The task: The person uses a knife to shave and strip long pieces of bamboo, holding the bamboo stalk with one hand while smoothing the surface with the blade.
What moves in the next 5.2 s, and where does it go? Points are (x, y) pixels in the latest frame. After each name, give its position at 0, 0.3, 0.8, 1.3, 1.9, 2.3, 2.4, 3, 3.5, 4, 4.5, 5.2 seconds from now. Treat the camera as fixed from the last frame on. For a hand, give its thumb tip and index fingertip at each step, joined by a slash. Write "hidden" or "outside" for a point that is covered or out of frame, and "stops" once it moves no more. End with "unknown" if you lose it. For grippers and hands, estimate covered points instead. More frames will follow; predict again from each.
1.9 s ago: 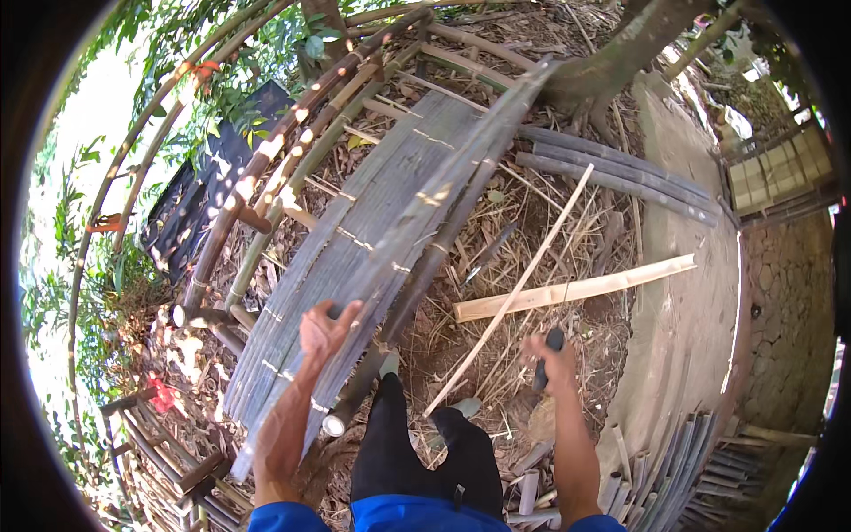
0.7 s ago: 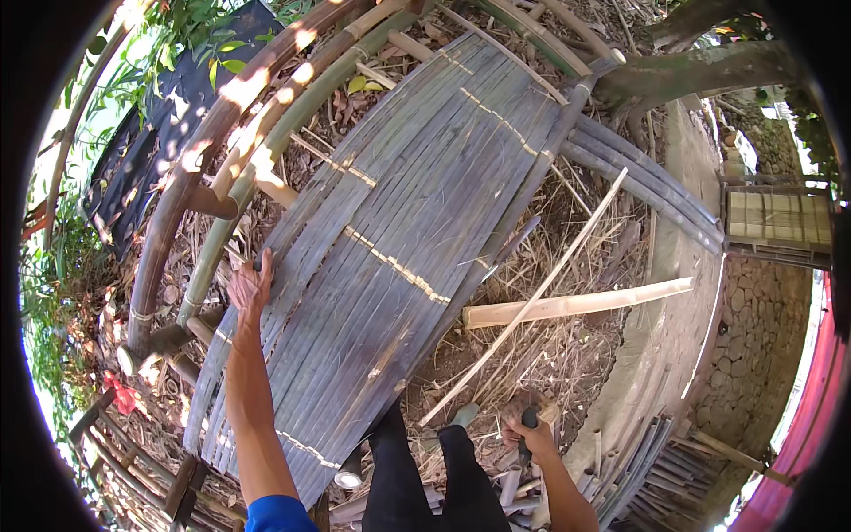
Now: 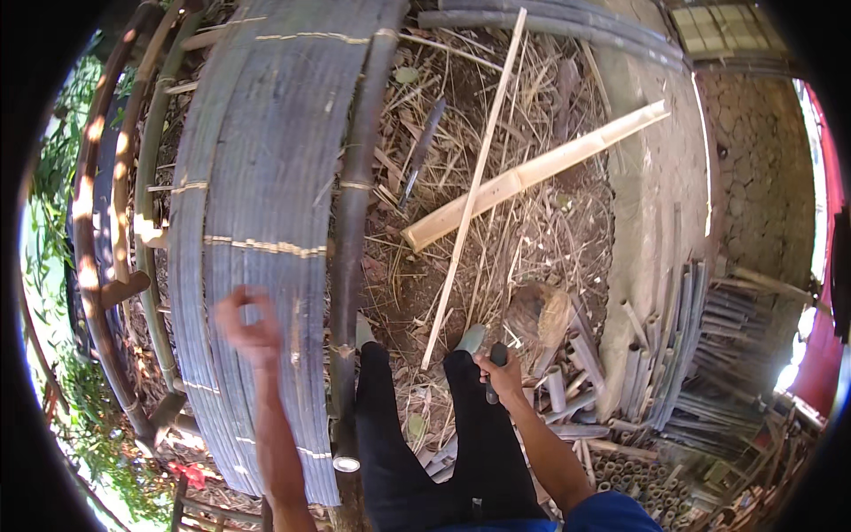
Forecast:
machete with black handle: (500, 343) (498, 316) (527, 311) (577, 256) (566, 298) (686, 304) (713, 328) hidden hidden (769, 328) (524, 360) (496, 321)
long narrow bamboo strip: (473, 190) (473, 190) (481, 193) (572, 194) (673, 67) (555, 30) (552, 23) (570, 33) (530, 64) (536, 81) (512, 151) (525, 241)
left hand: (257, 291)/(248, 289) (434, 298)/(418, 287) (453, 287)/(441, 294) (488, 386)/(483, 388) unknown
right hand: (477, 356)/(487, 357) (482, 357)/(489, 353) (509, 347)/(512, 344) (554, 280)/(548, 279) (503, 366)/(538, 348) (622, 397)/(645, 365) (652, 414)/(673, 376) (745, 523)/(767, 461) unknown

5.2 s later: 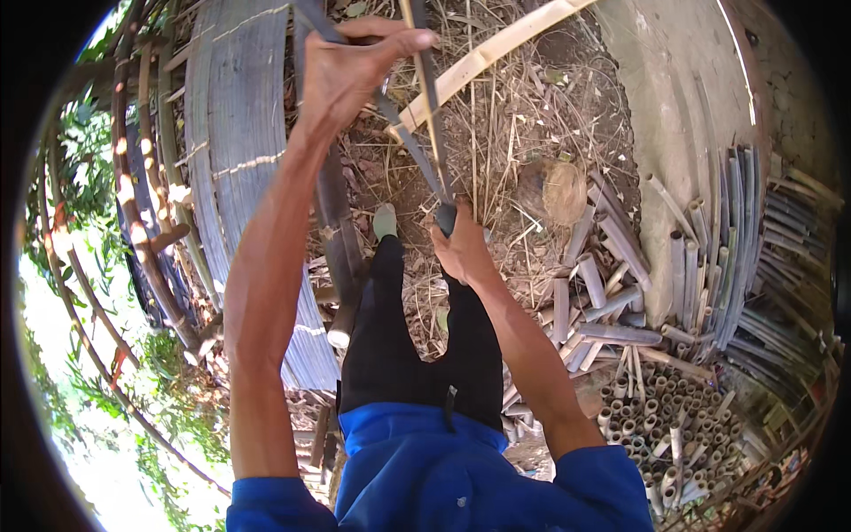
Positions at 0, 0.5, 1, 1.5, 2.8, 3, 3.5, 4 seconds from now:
machete with black handle: (425, 170) (429, 184) (457, 239) (461, 241) (583, 237) (560, 214) (481, 221) (293, 248)
long narrow bamboo strip: (406, 86) (396, 106) (389, 102) (387, 102) (193, 218) (160, 187) (40, 263) (65, 285)
left hand: (422, 40)/(409, 39) (388, 2)/(394, 6) outside outside unknown
right hand: (433, 230)/(448, 217) (433, 233)/(449, 212) (457, 263)/(463, 261) (472, 266)/(477, 265) (563, 254)/(575, 250) (534, 239)/(544, 219) (450, 262)/(469, 213) (286, 290)/(285, 244)

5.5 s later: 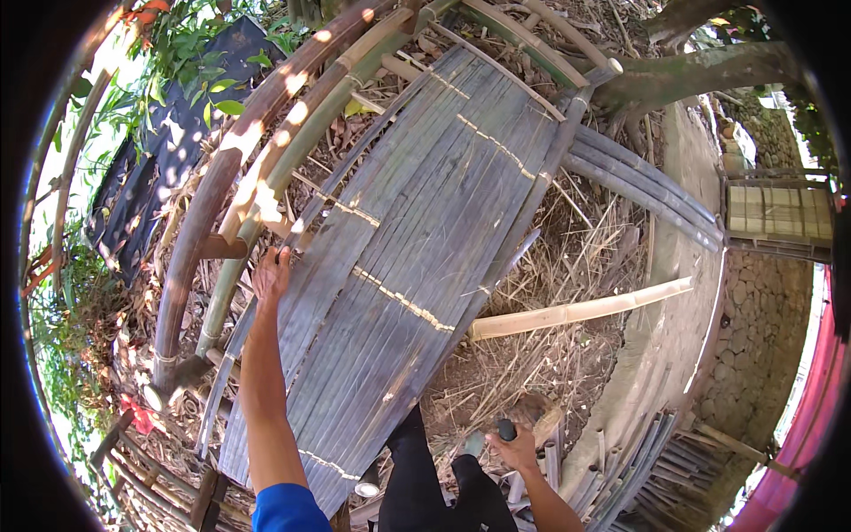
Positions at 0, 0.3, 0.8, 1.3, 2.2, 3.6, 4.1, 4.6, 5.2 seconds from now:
machete with black handle: (505, 424) (504, 424) (509, 418) (539, 383) (568, 390) (673, 455) (642, 476) (640, 488) outside
long narrow bamboo strip: (290, 237) (297, 242) (333, 204) (333, 204) hidden hidden hidden hidden hidden
wide split bamboo length: (585, 310) (585, 310) (585, 310) (585, 310) (610, 332) (746, 349) hidden hidden (735, 412)
left hand: (288, 248)/(280, 256) (290, 248)/(283, 254) (302, 258)/(283, 245) (478, 353)/(484, 328) (493, 379)/(492, 370) unknown
right hand: (489, 437)/(501, 433) (487, 435)/(500, 433) (491, 429)/(497, 431) (521, 408)/(520, 408) (561, 397)/(553, 400) (643, 478)/(657, 449) (624, 481)/(640, 466) (609, 496)/(609, 498) outside

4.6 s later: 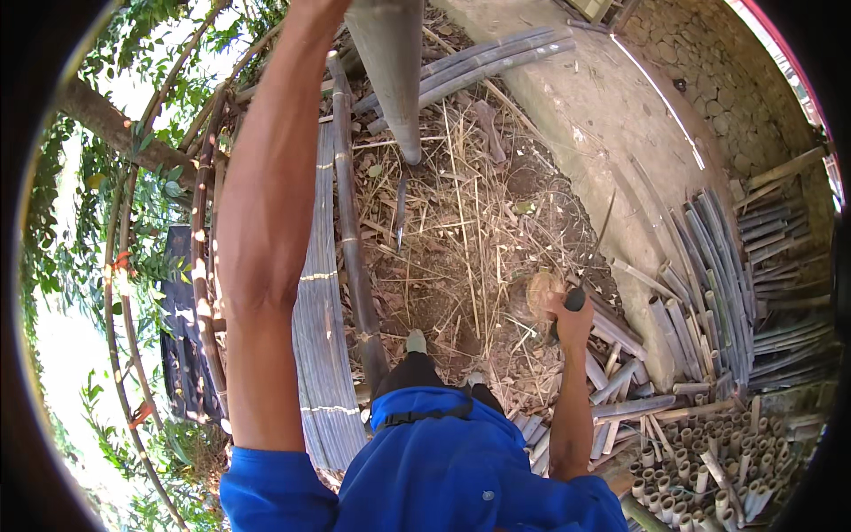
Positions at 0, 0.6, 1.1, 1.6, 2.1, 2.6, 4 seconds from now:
machete with black handle: (590, 259) (655, 239) (651, 366) (587, 460) (585, 455) (602, 424) (569, 248)
wide split bamboo length: hidden (432, 107) (443, 214) (444, 231) (450, 233) (436, 194) (449, 131)
right hand: (551, 293)/(562, 295) (628, 334)/(650, 292) (614, 455)/(645, 411) (584, 490)/(616, 470) (580, 490)/(613, 466) (602, 457)/(636, 434) (545, 336)/(546, 299)

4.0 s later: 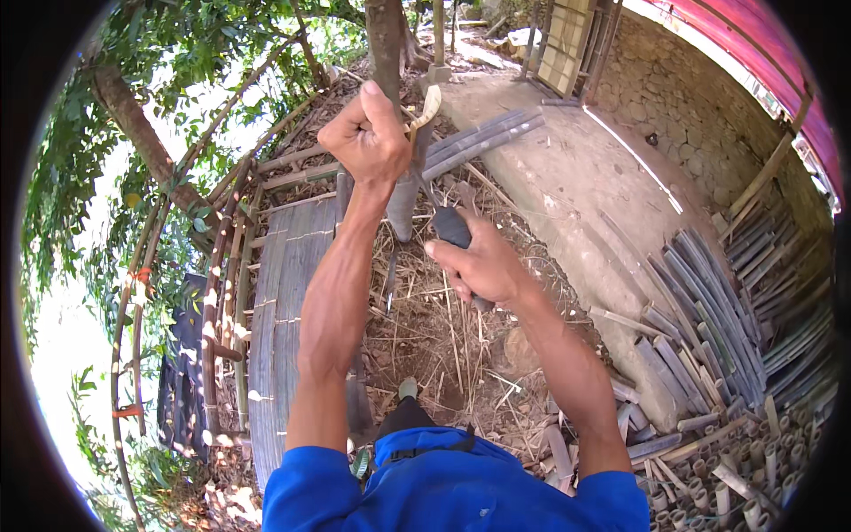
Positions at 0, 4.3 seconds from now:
machete with black handle: (428, 194) (661, 117)
right hand: (421, 250)/(431, 239) (646, 93)/(660, 99)

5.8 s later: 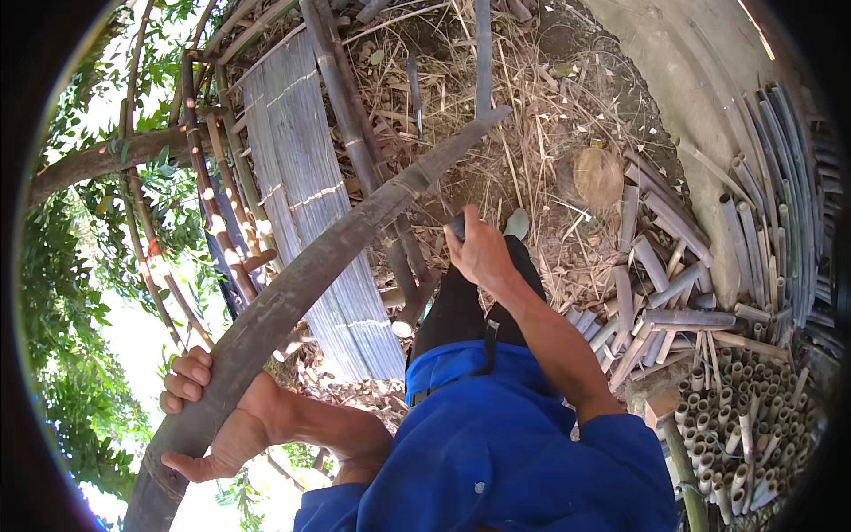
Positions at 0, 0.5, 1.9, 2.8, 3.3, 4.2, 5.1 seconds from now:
machete with black handle: (445, 209) (431, 224) (455, 215) (429, 203) (459, 211) (453, 190) (431, 208)
wide split bamboo length: (299, 286) (311, 276) (344, 291) (365, 277) stops
left hand: (173, 465)/(183, 411) (179, 462)/(188, 423) (232, 494)/(236, 463) (206, 391)/(211, 384) (204, 385)/(208, 377) (212, 377)/(213, 366) (211, 384)/(210, 370)
right hand: (442, 240)/(459, 228) (435, 254)/(449, 240) (452, 231)/(461, 214) (464, 221)/(471, 213) (469, 214)/(474, 208) (472, 223)/(477, 211) (471, 224)/(473, 209)

